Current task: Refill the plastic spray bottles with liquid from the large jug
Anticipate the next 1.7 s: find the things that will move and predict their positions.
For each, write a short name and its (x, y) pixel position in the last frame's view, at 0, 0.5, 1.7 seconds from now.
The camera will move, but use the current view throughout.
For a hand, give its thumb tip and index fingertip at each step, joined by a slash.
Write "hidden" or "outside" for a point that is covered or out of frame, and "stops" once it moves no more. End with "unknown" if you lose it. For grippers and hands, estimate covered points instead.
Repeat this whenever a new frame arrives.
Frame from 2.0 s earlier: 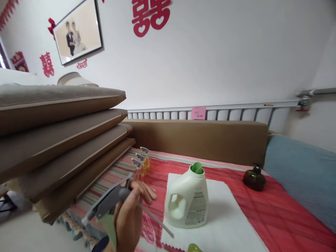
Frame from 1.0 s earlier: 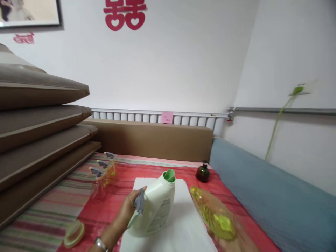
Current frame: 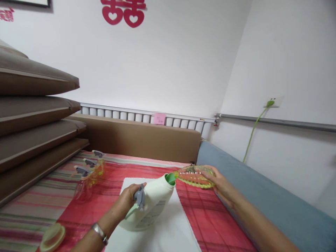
large white jug with green spout: (151, 204) (150, 204) (139, 205)
yellow translucent ribbed spray bottle: (196, 177) (193, 170) (166, 158)
grey trigger spray head with tube: (140, 197) (139, 198) (122, 199)
left hand: (144, 195)/(148, 187) (143, 194)/(147, 187) (130, 199)/(133, 190)
right hand: (201, 169)/(201, 166) (193, 163)/(196, 157) (164, 158)/(166, 144)

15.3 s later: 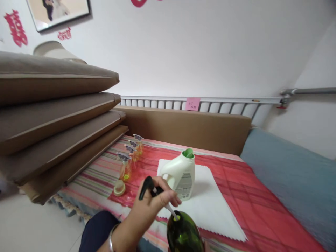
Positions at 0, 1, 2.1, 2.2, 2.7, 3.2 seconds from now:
large white jug with green spout: (180, 176) (179, 179) (188, 181) stops
dark green round bottle: hidden (241, 212) (239, 158) (238, 157) (234, 152) (218, 145)
black pump head with tube: (150, 188) (166, 169) (178, 173) stops
left hand: (173, 190)/(170, 199) (166, 176)/(170, 162) (172, 172)/(179, 162) (172, 172)/(179, 162) (172, 171)/(179, 162) (169, 173)/(176, 163)

